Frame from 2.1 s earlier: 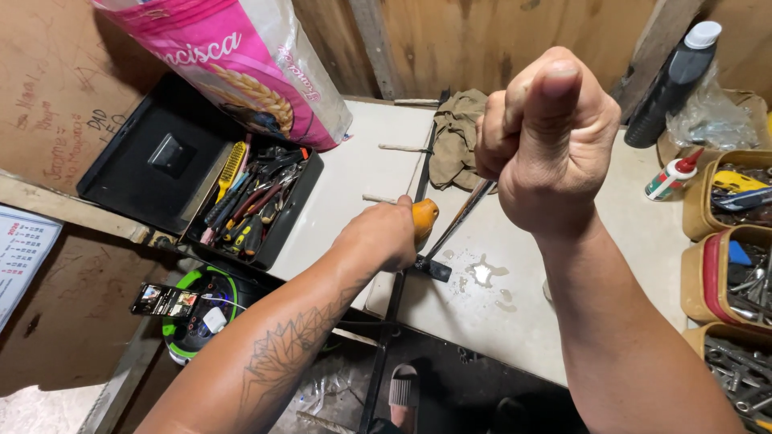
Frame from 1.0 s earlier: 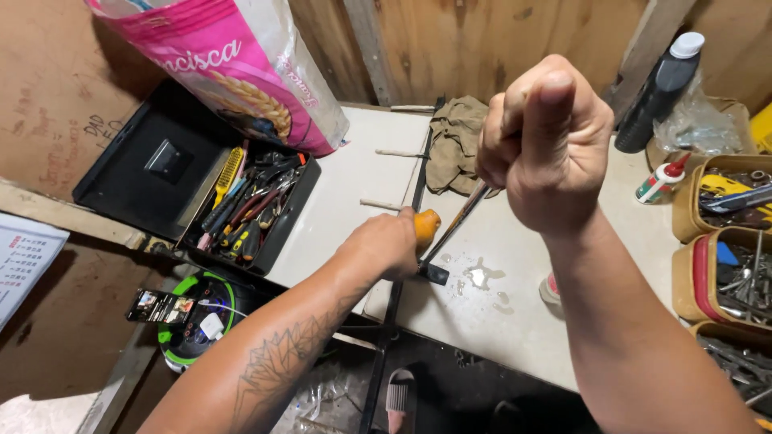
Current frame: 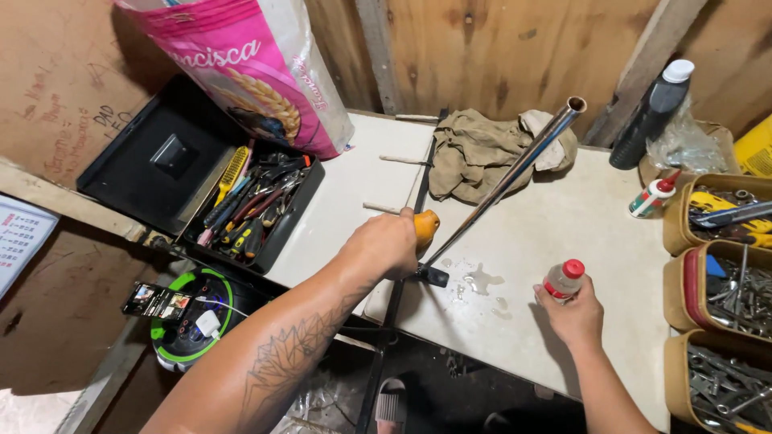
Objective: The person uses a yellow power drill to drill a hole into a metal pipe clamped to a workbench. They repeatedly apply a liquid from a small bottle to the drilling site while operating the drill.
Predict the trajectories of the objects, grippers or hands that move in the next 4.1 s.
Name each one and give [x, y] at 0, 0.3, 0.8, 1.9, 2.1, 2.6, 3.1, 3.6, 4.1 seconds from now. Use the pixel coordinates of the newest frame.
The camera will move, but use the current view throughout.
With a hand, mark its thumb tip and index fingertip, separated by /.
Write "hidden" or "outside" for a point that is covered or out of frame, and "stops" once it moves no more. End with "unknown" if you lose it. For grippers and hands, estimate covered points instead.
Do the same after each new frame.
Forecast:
small clear bottle with red cap: [562, 282] [502, 266] [455, 238] [537, 274] [530, 278] stops
long chrome metal pipe: [511, 178] [511, 178] [511, 178] [511, 178] [511, 178] [511, 178] [498, 195] stops
left hand: [404, 248]/[402, 224] [400, 249]/[397, 223] [400, 246]/[396, 219] [398, 249]/[395, 223] [398, 249]/[397, 223] [403, 260]/[405, 223] [407, 265]/[404, 230] [405, 262]/[402, 226] [402, 257]/[399, 225]
right hand: [533, 291]/[568, 273] [506, 287]/[508, 254] [453, 245]/[441, 235] [512, 286]/[541, 270] [504, 295]/[542, 267] [646, 199]/[627, 118] [584, 127]/[526, 148] [585, 129]/[531, 155] [586, 130]/[531, 158]

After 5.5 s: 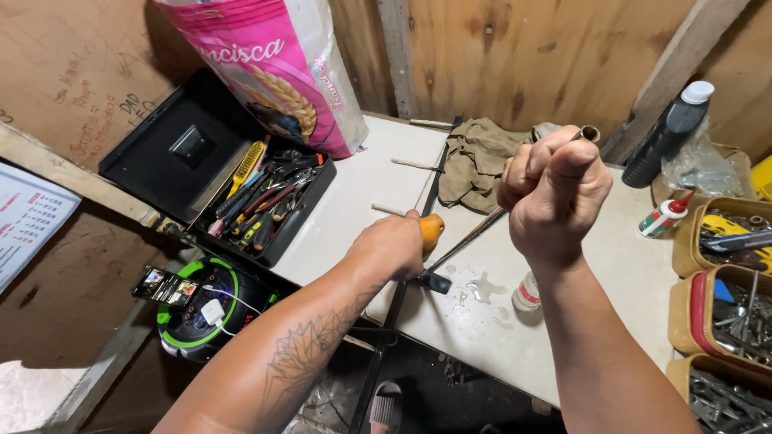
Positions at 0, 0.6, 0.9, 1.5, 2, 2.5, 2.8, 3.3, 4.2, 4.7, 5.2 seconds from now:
small clear bottle with red cap: [527, 293] [527, 293] [527, 293] [527, 293] [527, 293] [537, 292] [478, 303] [426, 305] [470, 310] [462, 311] [462, 311]
long chrome metal pipe: [502, 210] [497, 214] [495, 213] [485, 206] [449, 215] [449, 215] [449, 215] [449, 215] [449, 215] [449, 215] [494, 202]
left hand: [409, 256]/[408, 229] [407, 260]/[406, 230] [408, 259]/[406, 229] [425, 260]/[426, 244] [418, 270]/[414, 236] [419, 271]/[421, 237] [410, 267]/[407, 234] [405, 264]/[404, 235] [410, 268]/[406, 230] [416, 274]/[417, 236] [413, 259]/[406, 234]
right hand: [589, 153]/[534, 176] [588, 151]/[536, 171] [590, 151]/[538, 173] [555, 157]/[531, 135] [546, 302]/[589, 274] [517, 297]/[536, 291] [473, 327]/[488, 310] [432, 328]/[446, 320] [447, 324]/[467, 304] [501, 327]/[544, 285] [526, 149]/[484, 182]

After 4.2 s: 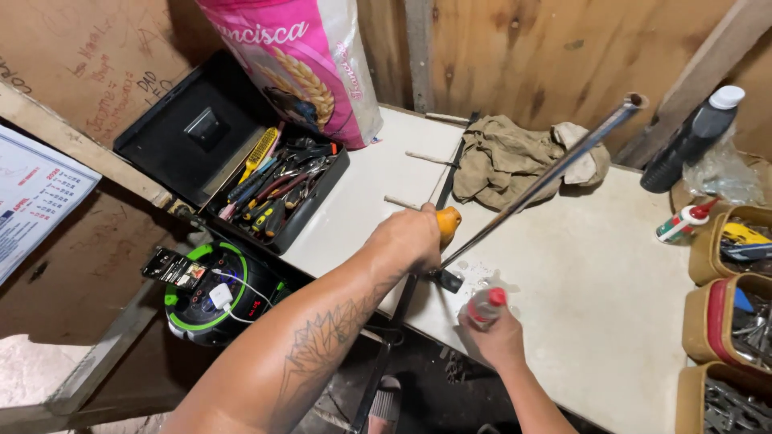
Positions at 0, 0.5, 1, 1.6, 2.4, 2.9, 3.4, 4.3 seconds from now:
long chrome metal pipe: [549, 176] [549, 176] [536, 187] [452, 160] [439, 147] [440, 145] [444, 148] [432, 139]
yellow-handled tool (drill): [445, 224] [459, 235] [449, 231] [422, 223] [423, 216] [423, 215] [423, 218] [414, 218]
left hand: [429, 262]/[425, 224] [436, 268]/[436, 231] [434, 253]/[426, 227] [422, 250]/[404, 220] [420, 240]/[405, 213] [419, 243]/[404, 220] [409, 242]/[404, 220] [397, 248]/[393, 223]
right hand: [459, 322]/[479, 303] [517, 327]/[560, 287] [571, 142]/[520, 175] [446, 104]/[436, 147] [426, 94]/[424, 130] [428, 89]/[420, 139] [431, 91]/[421, 140] [466, 189]/[467, 152]

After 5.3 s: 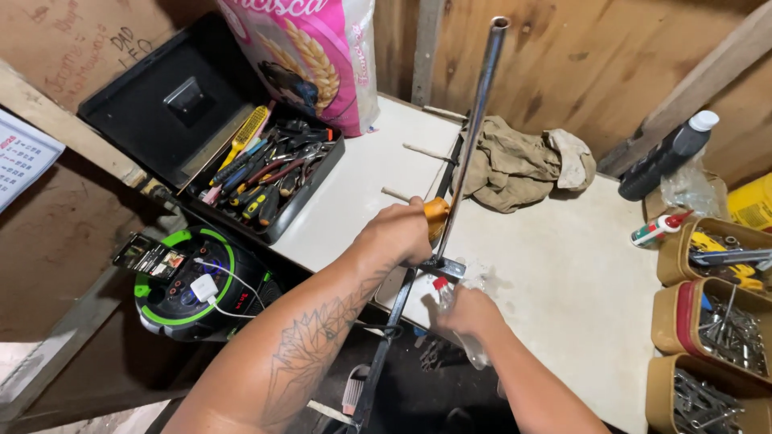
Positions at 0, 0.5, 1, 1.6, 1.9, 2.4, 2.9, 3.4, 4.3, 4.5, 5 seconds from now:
small clear bottle with red cap: [456, 311] [446, 295] [453, 295] [451, 299] [451, 299] [450, 296] [448, 295] [447, 296] [457, 281] [485, 293] [494, 305]
right hand: [437, 324]/[454, 305] [426, 305]/[449, 287] [434, 304]/[458, 284] [438, 309]/[457, 291] [438, 308]/[455, 290] [435, 309]/[453, 288] [433, 307]/[451, 287] [432, 306]/[451, 288] [441, 301]/[463, 283] [458, 301]/[480, 281] [471, 319]/[492, 284]

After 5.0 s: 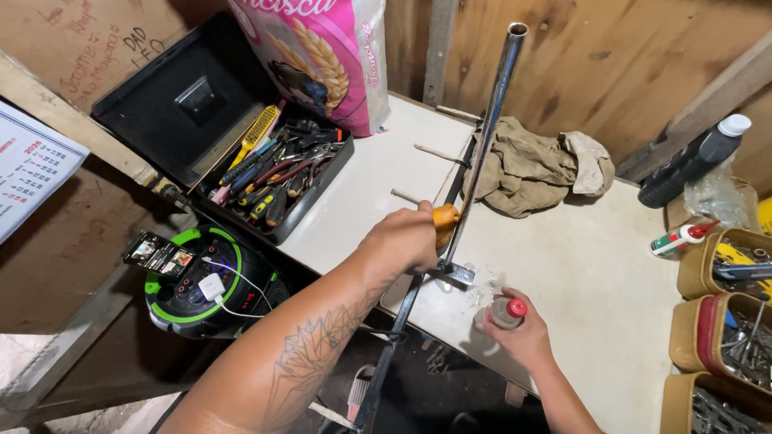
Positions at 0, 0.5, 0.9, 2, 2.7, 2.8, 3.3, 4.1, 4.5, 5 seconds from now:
long chrome metal pipe: [485, 142] [485, 142] [485, 142] [504, 160] [501, 158] [502, 158] [493, 157] [497, 157] stops
left hand: [410, 258]/[421, 216] [409, 262]/[421, 203] [411, 261]/[421, 219] [431, 252]/[418, 220] [434, 248]/[421, 219] [433, 249]/[421, 218] [429, 256]/[420, 224] [441, 244]/[417, 217] stops
right hand: [479, 327]/[502, 291] [489, 343]/[520, 289] [569, 289]/[589, 227] [535, 118]/[487, 161] [531, 115]/[484, 162] [527, 115]/[482, 163] [515, 112]/[472, 162] stops

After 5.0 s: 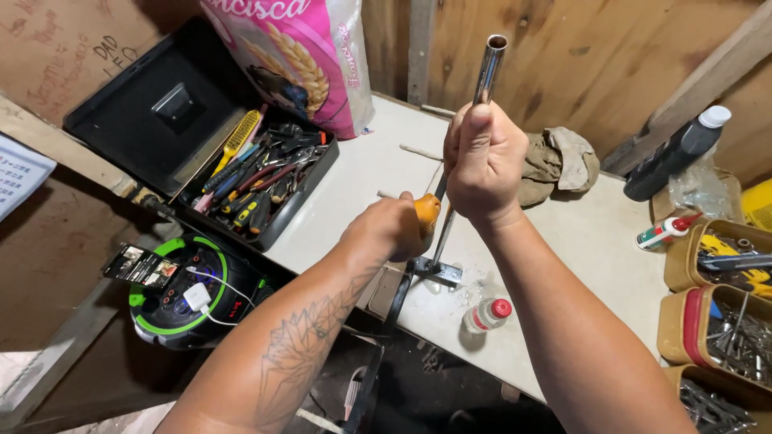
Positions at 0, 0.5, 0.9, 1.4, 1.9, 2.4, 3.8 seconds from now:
small clear bottle with red cap: [487, 316] [487, 316] [487, 316] [487, 316] [487, 316] [475, 303] [481, 308]
left hand: [429, 239]/[403, 214] [419, 251]/[399, 221] [418, 254]/[398, 218] [416, 265]/[399, 227] [413, 260]/[401, 226] [396, 262]/[403, 216] [399, 257]/[401, 208]
right hand: [485, 105]/[451, 160] [485, 102]/[451, 158] [487, 100]/[453, 154] [484, 100]/[453, 155] [554, 244]/[554, 206] [457, 316]/[473, 296] [519, 350]/[548, 289]

